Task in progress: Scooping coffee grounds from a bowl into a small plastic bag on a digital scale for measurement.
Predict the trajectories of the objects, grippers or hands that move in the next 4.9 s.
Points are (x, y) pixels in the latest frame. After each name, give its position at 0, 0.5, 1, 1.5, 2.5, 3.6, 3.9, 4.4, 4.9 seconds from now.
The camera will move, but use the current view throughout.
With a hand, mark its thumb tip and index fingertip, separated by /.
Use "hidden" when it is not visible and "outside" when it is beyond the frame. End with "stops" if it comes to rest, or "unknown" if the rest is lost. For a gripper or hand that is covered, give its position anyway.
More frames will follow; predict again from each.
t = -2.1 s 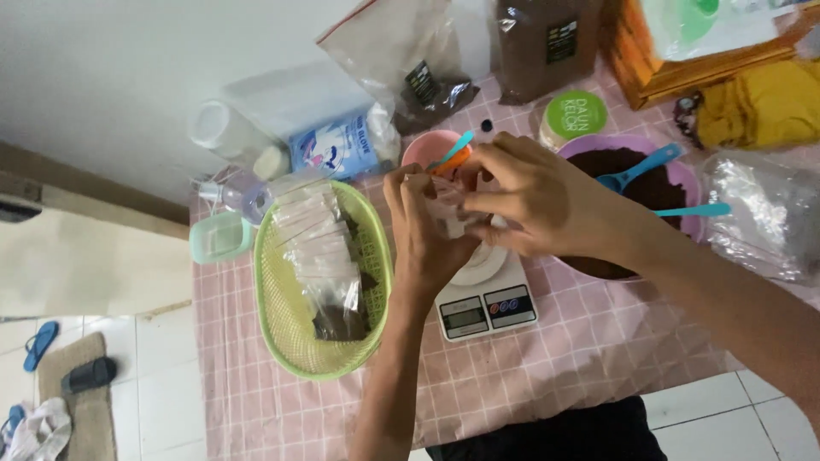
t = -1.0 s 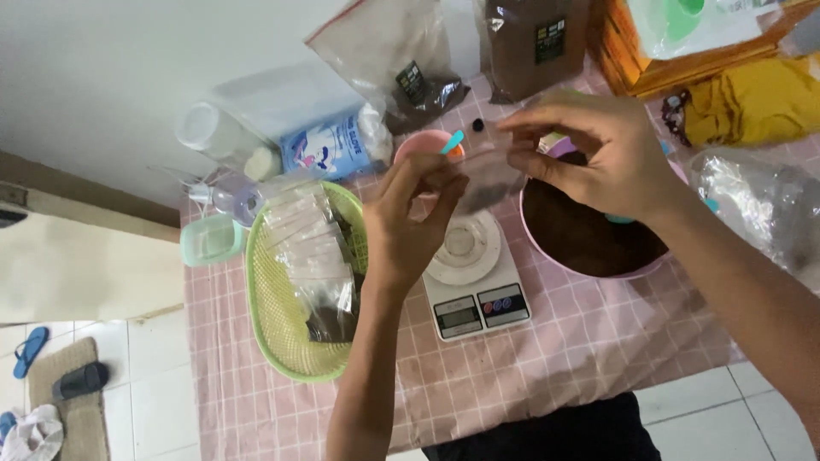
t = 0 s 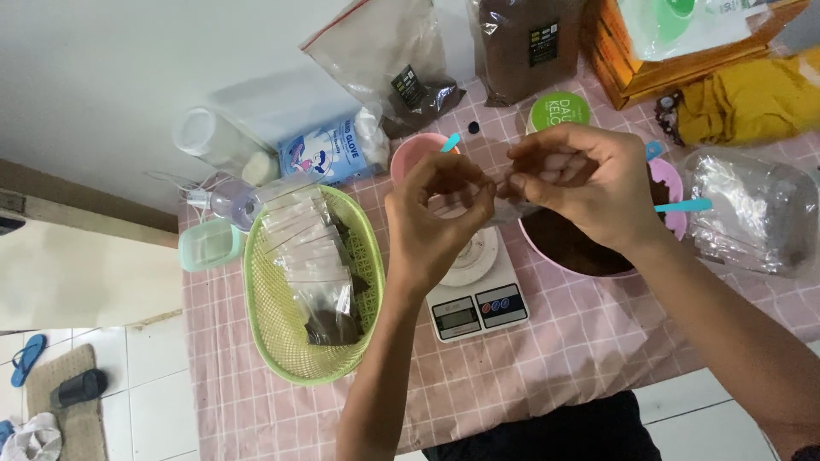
small zip bag of coffee grounds: (500, 199) (481, 202) (494, 212) (447, 230) (305, 324) (312, 336) (320, 317) (321, 309) (317, 327)
left hand: (489, 191)/(478, 177) (492, 193)/(479, 168) (478, 196)/(470, 181) (400, 226)/(393, 224) (291, 316)/(270, 305) (279, 334)/(251, 327) (273, 303)/(259, 292) (307, 298)/(288, 288) (297, 324)/(290, 317)
right hand: (514, 188)/(514, 158) (500, 191)/(511, 158) (509, 182)/(524, 172) (474, 197)/(508, 204) (306, 321)/(280, 302) (322, 334)/(325, 314) (326, 292)/(330, 275) (328, 282)/(340, 280) (329, 290)/(334, 265)

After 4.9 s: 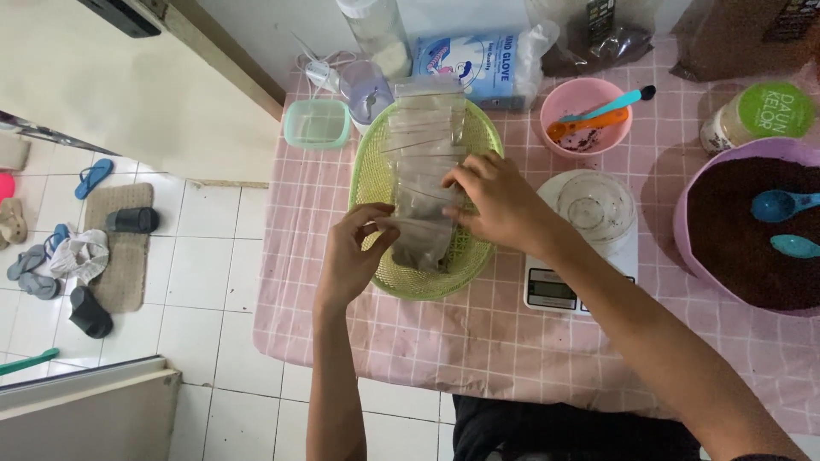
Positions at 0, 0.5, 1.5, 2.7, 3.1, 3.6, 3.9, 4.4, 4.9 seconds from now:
left hand: (401, 233)/(397, 224) (404, 225)/(398, 217) (407, 231)/(400, 220) (403, 224)/(382, 182) (403, 223)/(404, 209) (408, 218)/(396, 204) (404, 212)/(390, 201) (409, 215)/(387, 180) (411, 213)/(401, 201)
right hand: (441, 211)/(450, 188) (448, 186)/(442, 184) (431, 206)/(432, 192) (454, 166)/(460, 156) (423, 188)/(423, 185) (426, 161)/(442, 144) (425, 181)/(426, 180) (438, 148)/(467, 114) (435, 152)/(448, 145)

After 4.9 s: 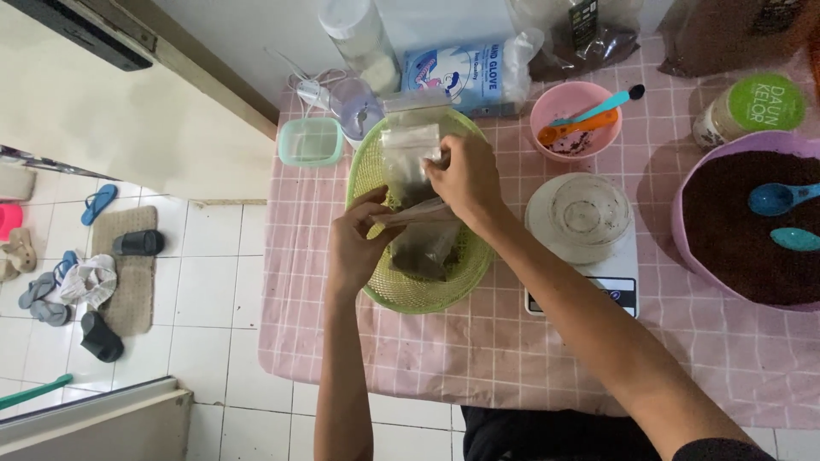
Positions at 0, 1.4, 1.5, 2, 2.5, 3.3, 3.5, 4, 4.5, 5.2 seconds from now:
bunch of filled zip bags: (414, 179) (414, 179) (414, 178) (416, 178) (419, 179) (422, 181) (422, 182) (424, 188) stops
left hand: (406, 227)/(395, 215) (407, 212)/(393, 204) (413, 213)/(396, 204) (408, 217)/(377, 180) (410, 212)/(395, 202) (407, 213)/(396, 199) (408, 214)/(395, 195) (406, 214)/(400, 200) (405, 209)/(394, 199) (406, 207)/(395, 184)
right hand: (427, 164)/(440, 155) (433, 163)/(434, 164) (433, 163)/(434, 161) (432, 152)/(431, 137) (452, 147)/(438, 139) (466, 141)/(458, 123) (443, 140)/(449, 118) (452, 120)/(459, 93) (417, 178)/(420, 167) (427, 179)/(414, 174)

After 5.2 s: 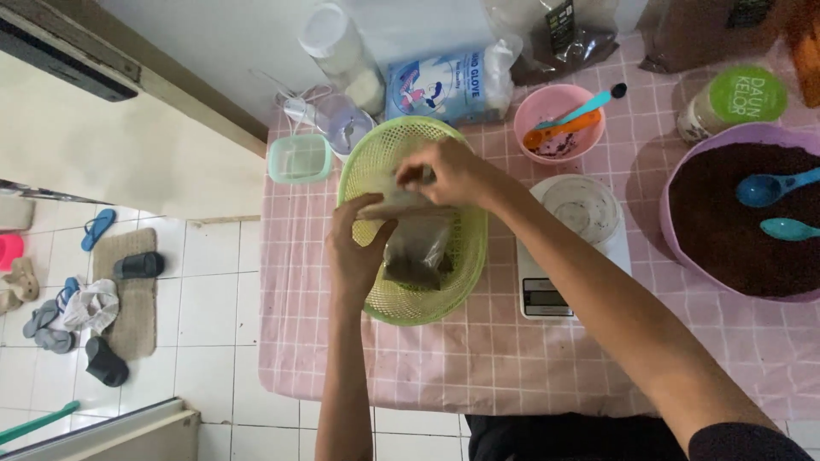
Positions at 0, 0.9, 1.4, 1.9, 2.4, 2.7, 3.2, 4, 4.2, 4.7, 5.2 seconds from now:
blue measuring scoop: (778, 184) (801, 182) (790, 195) (802, 158) (749, 210) (742, 212) (750, 209) (798, 172) (712, 182) (606, 208) (599, 211)
left hand: (392, 220)/(380, 199) (580, 238)/(570, 207) (523, 203)/(528, 176) (520, 189)/(526, 166) (512, 187)/(527, 176) (507, 191)/(522, 181) (505, 191)/(519, 180) (514, 188)/(528, 177) stops
right hand: (412, 191)/(399, 187) (810, 199)/outside (819, 205)/outside (808, 161)/outside (735, 217)/(748, 227) (728, 219)/(741, 231) (741, 222)/(765, 225) outside (783, 179)/(791, 179) (625, 227)/(651, 230) (622, 234)/(641, 239)

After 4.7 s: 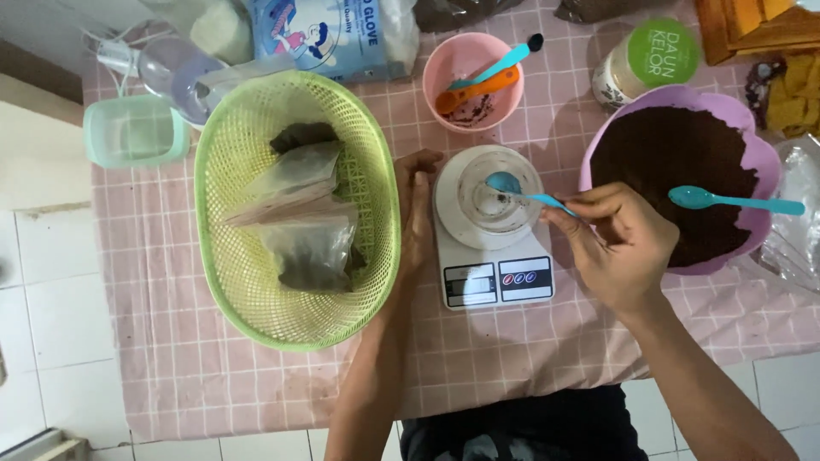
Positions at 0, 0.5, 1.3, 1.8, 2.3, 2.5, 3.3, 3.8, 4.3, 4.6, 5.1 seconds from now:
blue measuring scoop: (525, 193) (518, 196) (514, 205) (511, 205) (508, 209) (507, 207) (529, 190) (528, 199) (690, 158) (726, 148) (686, 163)
right hand: (547, 215)/(573, 219) (543, 222)/(563, 228) (542, 219)/(563, 226) (542, 216)/(560, 222) (539, 220)/(557, 222) (543, 214)/(560, 218) (560, 202)/(579, 203) (567, 212)/(586, 213) (764, 165)/(767, 167) (754, 155)/(786, 172) (683, 180)/(711, 189)

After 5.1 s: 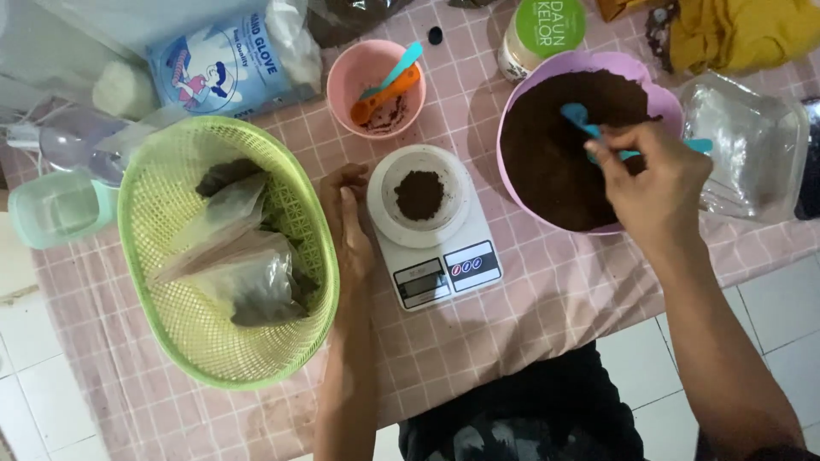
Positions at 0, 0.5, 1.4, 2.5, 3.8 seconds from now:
blue measuring scoop: (587, 125) (570, 171) (567, 169) (616, 126) (442, 187)
right hand: (589, 142)/(614, 145) (569, 205)/(592, 198) (564, 199)/(589, 197) (673, 113)/(684, 125) (484, 218)/(482, 209)

